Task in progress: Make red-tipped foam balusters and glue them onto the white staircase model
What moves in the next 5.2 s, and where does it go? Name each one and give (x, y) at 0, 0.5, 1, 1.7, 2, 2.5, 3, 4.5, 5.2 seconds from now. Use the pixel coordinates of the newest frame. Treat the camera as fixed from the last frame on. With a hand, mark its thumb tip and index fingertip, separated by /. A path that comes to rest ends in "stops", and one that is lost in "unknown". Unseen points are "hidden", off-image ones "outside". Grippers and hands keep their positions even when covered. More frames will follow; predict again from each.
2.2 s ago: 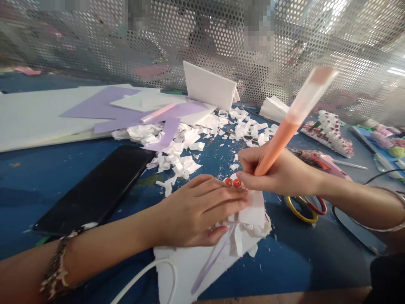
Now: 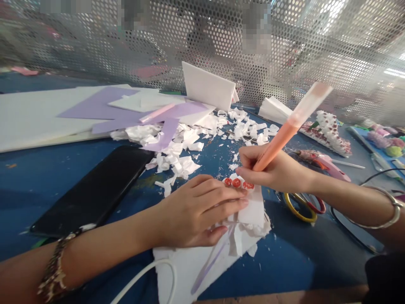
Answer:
orange marker pen: (287, 133) (319, 137) (333, 210) (315, 240) (320, 237) (325, 231) (326, 237) (329, 202) (328, 243)
right hand: (237, 169)/(259, 173) (247, 174)/(270, 178) (279, 203)/(270, 192) (265, 212)/(274, 213) (271, 210)/(278, 211) (273, 212)/(275, 208) (271, 206)/(273, 211) (266, 192)/(264, 192) (269, 209)/(274, 214)

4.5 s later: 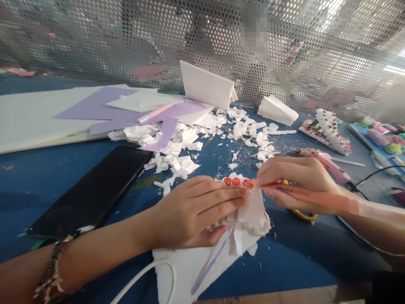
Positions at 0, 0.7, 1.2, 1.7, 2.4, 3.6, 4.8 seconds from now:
orange marker pen: (329, 200) (328, 241) (333, 240) (331, 233) (337, 222) (326, 174) (337, 196)
right hand: (265, 191)/(263, 191) (268, 208)/(273, 213) (271, 206)/(270, 207) (265, 200)/(262, 203) (272, 193)/(265, 195) (266, 176)/(260, 181) (276, 188)/(269, 192)

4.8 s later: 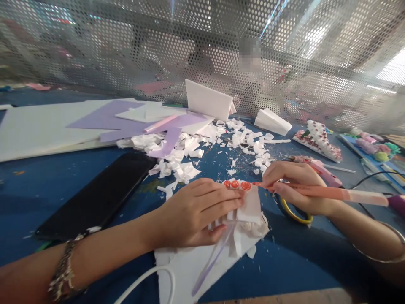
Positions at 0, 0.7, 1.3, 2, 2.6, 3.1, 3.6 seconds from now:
orange marker pen: (321, 192) (313, 193) (316, 191) (315, 196) (314, 222) (324, 212) (365, 208)
left hand: (223, 220)/(242, 204) (224, 220)/(243, 204) (224, 219)/(243, 204) (224, 220)/(243, 204) (222, 219)/(243, 204) (223, 223)/(243, 206) (204, 193)/(216, 169)
right hand: (271, 188)/(265, 191) (269, 185)/(263, 187) (269, 184)/(263, 184) (269, 190)/(262, 188) (266, 204)/(258, 201) (270, 195)/(262, 195) (287, 184)/(281, 179)

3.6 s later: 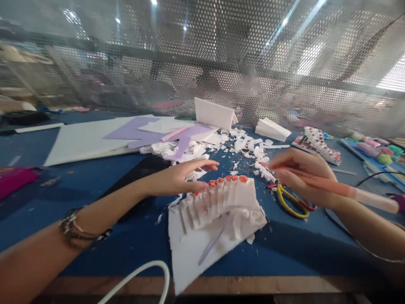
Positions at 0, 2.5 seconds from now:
white foam staircase model with red-tipped balusters: (214, 218) (217, 197)
left hand: (209, 185)/(219, 167) (207, 184)/(209, 180)
right hand: (273, 173)/(269, 170) (244, 163)/(243, 157)

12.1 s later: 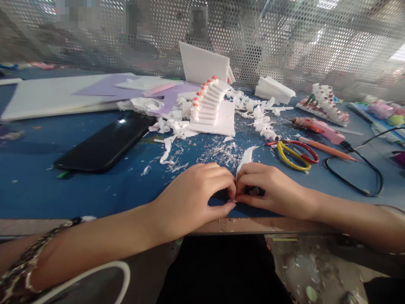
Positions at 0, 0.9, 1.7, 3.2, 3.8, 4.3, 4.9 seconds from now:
left hand: (233, 202)/(231, 201) (231, 198)/(229, 201) (233, 195)/(234, 195) (240, 187)/(237, 187) (238, 192)/(238, 195) (145, 127)/(156, 118) (143, 134)/(148, 116)
right hand: (238, 199)/(237, 199) (238, 201)/(237, 202) (242, 199)/(242, 201) (246, 186)/(248, 193) (246, 195)/(246, 198) stops

